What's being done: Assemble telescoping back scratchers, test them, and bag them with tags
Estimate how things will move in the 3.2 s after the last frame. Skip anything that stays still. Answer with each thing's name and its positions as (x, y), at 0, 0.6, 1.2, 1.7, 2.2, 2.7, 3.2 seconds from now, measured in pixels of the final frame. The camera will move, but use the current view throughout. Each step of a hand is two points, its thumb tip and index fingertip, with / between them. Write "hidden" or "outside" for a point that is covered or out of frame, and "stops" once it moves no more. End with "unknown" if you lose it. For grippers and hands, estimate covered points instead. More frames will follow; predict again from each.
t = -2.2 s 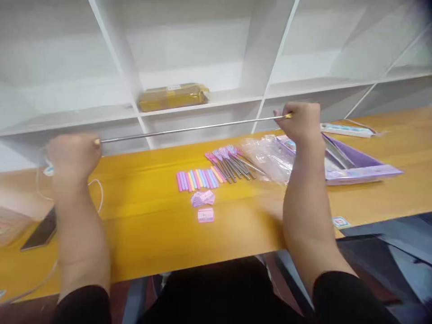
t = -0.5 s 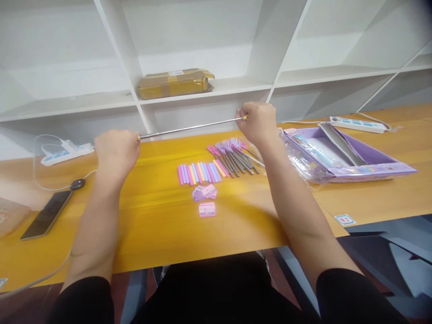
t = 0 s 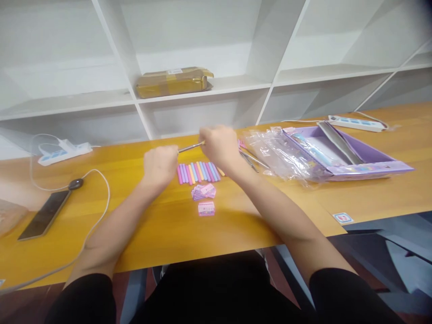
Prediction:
yellow telescoping back scratcher: (187, 149) (178, 151) (172, 149) (173, 147) (177, 145) (179, 138) (184, 122)
left hand: (164, 156)/(168, 161) (159, 156)/(164, 162) (147, 148)/(150, 158) (150, 149)/(152, 158) (149, 149)/(152, 157) (138, 144)/(139, 152) (109, 135)/(110, 143)
right hand: (209, 139)/(202, 139) (197, 147)/(196, 151) (192, 147)/(193, 151) (196, 144)/(194, 148) (202, 142)/(201, 145) (213, 132)/(210, 136) (235, 112)/(257, 118)

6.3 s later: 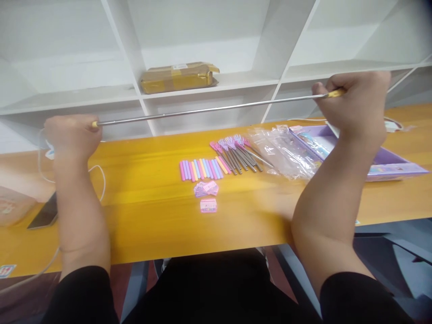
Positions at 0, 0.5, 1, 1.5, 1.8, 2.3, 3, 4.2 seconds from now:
yellow telescoping back scratcher: (216, 109) (211, 110) (209, 110) (204, 113) (194, 125) (188, 139) (187, 152) (184, 151)
left hand: (90, 126)/(89, 135) (85, 126)/(86, 135) (86, 129)/(82, 133) (104, 131)/(97, 136) (130, 138)/(133, 145) (147, 149)/(151, 155) (163, 155)/(167, 163) (160, 154)/(163, 162)
right hand: (314, 89)/(314, 103) (307, 91)/(304, 106) (303, 90)/(312, 105) (286, 97)/(303, 104) (244, 110)/(250, 121) (219, 135)/(215, 138) (203, 148)/(207, 155) (189, 150)/(208, 157)

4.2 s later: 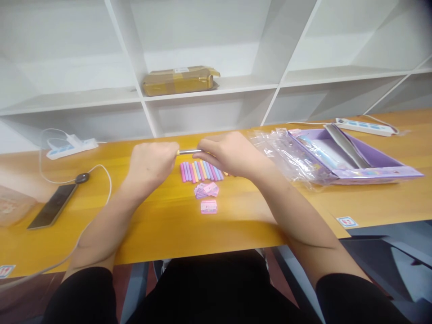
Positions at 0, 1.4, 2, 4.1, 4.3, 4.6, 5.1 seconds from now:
yellow telescoping back scratcher: (185, 152) (181, 147) (175, 134) (203, 113) (203, 111) (202, 108) (206, 110)
left hand: (162, 155)/(164, 163) (156, 150)/(157, 159) (133, 138)/(132, 144) (94, 133)/(87, 135) (94, 129)/(88, 130) (89, 129)/(79, 123) (91, 123)/(82, 130)
right hand: (190, 151)/(209, 158) (205, 147)/(216, 156) (211, 133)/(213, 138) (301, 99)/(290, 100) (305, 97)/(290, 99) (314, 96)/(297, 95) (324, 94)/(306, 92)

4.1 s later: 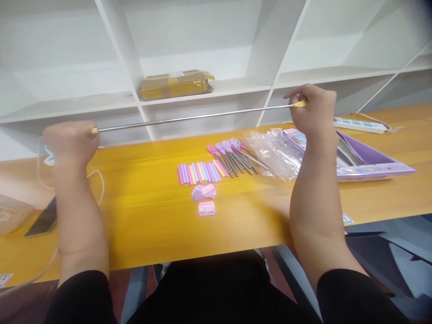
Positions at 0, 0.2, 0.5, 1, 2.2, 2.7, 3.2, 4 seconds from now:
yellow telescoping back scratcher: (198, 117) (199, 115) (197, 111) (201, 114) (201, 114) (201, 113) (200, 114) (191, 138)
left hand: (92, 139)/(85, 141) (92, 135)/(86, 136) (87, 135)/(77, 130) (89, 129)/(80, 136) (89, 125)/(76, 138) unknown
right hand: (293, 100)/(282, 102) (297, 99)/(283, 101) (305, 97)/(289, 97) (315, 95)/(298, 94) (310, 98)/(293, 96) (314, 98)/(297, 98) (306, 98)/(290, 95) (226, 133)/(216, 132)

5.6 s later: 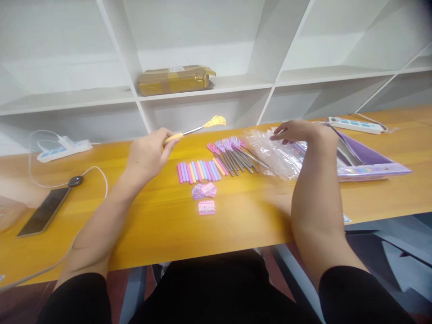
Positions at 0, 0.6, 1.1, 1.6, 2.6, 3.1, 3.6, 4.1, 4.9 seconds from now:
yellow telescoping back scratcher: (189, 132) (191, 136) (189, 125) (191, 123) (228, 111) (208, 126) (211, 115) (223, 99) (208, 137)
clear plastic sleeve bag: hidden (278, 153) (317, 92) (259, 85) (151, 112) (121, 177) (127, 159) (130, 147) (138, 124)
left hand: (175, 139)/(170, 141) (178, 142)/(171, 146) (168, 142)/(180, 135) (191, 153)/(195, 154) (206, 165)/(202, 169) (169, 162)/(163, 160) unknown
right hand: (273, 139)/(276, 136) (271, 149)/(279, 146) (319, 111)/(316, 114) (254, 118)/(256, 117) (210, 117)/(205, 135) (200, 148)/(197, 136) (189, 140)/(199, 137) (217, 110)/(222, 128) (212, 137)/(207, 152)

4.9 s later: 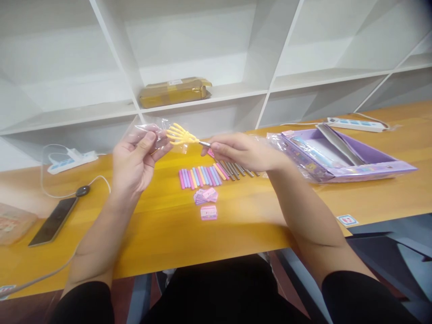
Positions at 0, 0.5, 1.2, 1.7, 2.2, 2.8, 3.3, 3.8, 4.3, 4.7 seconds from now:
yellow telescoping back scratcher: (205, 145) (205, 148) (197, 153) (174, 139) (163, 145) (156, 142) (142, 141) (142, 139) (144, 134) (154, 135)
clear plastic sleeve bag: (140, 137) (153, 141) (163, 143) (136, 131) (129, 136) (117, 135) (128, 138) (134, 137) (136, 129) (146, 127)
left hand: (157, 131)/(154, 132) (171, 139)/(167, 137) (195, 151)/(192, 149) (154, 128)/(156, 132) (177, 139)/(178, 142) (167, 133)/(171, 139) (179, 137)/(180, 144) (181, 138)/(182, 147) (177, 137)/(179, 146) (187, 146)/(187, 152)
right hand: (208, 146)/(205, 159) (205, 149)/(203, 158) (200, 155)/(193, 140) (210, 149)/(214, 161) (199, 154)/(206, 166) (207, 150)/(208, 156) (188, 151)/(201, 151) (186, 153)/(194, 143) (198, 159)/(197, 158) (198, 176)/(192, 163)

